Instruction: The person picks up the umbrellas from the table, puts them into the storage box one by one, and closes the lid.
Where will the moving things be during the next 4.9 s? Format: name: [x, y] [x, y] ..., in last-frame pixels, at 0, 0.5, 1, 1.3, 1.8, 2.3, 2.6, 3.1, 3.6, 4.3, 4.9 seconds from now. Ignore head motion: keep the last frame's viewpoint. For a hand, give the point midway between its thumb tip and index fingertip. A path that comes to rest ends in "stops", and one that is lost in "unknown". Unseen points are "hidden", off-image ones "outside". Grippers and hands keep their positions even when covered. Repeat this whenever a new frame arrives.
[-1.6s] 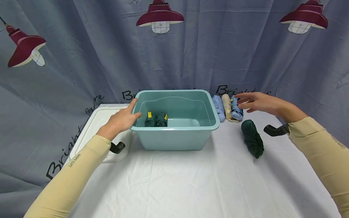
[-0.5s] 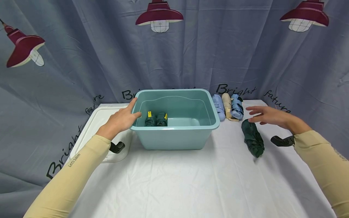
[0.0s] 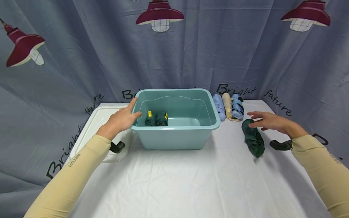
dark green folded umbrella: [253, 138] [253, 138] [253, 138] [253, 139] [253, 138] [251, 131] [249, 124] [243, 114] [236, 106] [218, 98] [206, 97]
right hand: [253, 120] [253, 124] [252, 125] [251, 126] [251, 125] [249, 118] [247, 110] [241, 101] [234, 93] [216, 84] [203, 84]

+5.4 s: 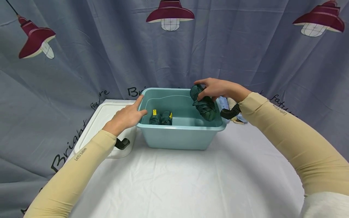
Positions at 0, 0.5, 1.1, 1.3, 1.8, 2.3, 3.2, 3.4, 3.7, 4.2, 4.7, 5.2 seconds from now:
dark green folded umbrella: [203, 103] [194, 106] [188, 112] [186, 115] [183, 119] [180, 121] stops
right hand: [199, 91] [190, 96] [183, 104] [182, 107] [179, 112] [177, 119] [174, 116] [175, 116] [177, 113] [183, 105] [203, 93] [226, 84]

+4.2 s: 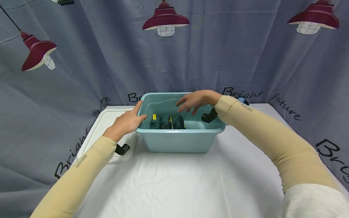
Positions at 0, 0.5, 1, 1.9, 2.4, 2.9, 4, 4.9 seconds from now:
right hand: [181, 109] [199, 96] [222, 86] [240, 91] [244, 97] [245, 100] [248, 104] [249, 106]

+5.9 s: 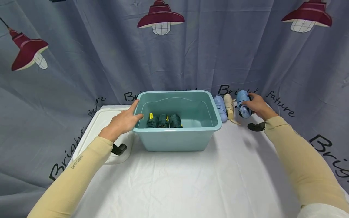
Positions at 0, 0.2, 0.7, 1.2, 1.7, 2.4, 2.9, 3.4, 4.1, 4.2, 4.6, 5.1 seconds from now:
light blue and black folded umbrella: [244, 104] [243, 101] [239, 94] [229, 94] [217, 96] [206, 102] [196, 106] [191, 110] [187, 117] [186, 117] [187, 121] [186, 122]
right hand: [250, 97] [250, 95] [245, 87] [233, 84] [220, 87] [206, 94] [195, 99] [188, 104] [184, 113] [184, 114] [184, 116] [184, 120]

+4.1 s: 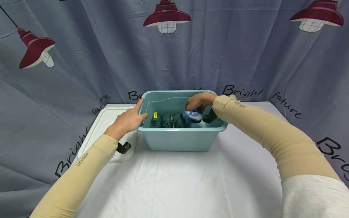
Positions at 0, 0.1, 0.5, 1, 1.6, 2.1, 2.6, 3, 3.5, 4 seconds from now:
right hand: [189, 113] [188, 114] [189, 116] [189, 120] [188, 122] [189, 121] [192, 113] [197, 101] [212, 85] [225, 82]

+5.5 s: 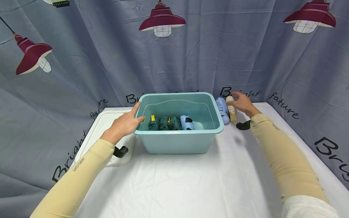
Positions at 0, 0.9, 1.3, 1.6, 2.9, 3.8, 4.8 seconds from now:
beige folded umbrella: [231, 109] [231, 109] [231, 109] [231, 109] [236, 107] [236, 98] [219, 99]
right hand: [234, 98] [235, 102] [236, 104] [237, 105] [244, 102] [244, 92] [224, 90]

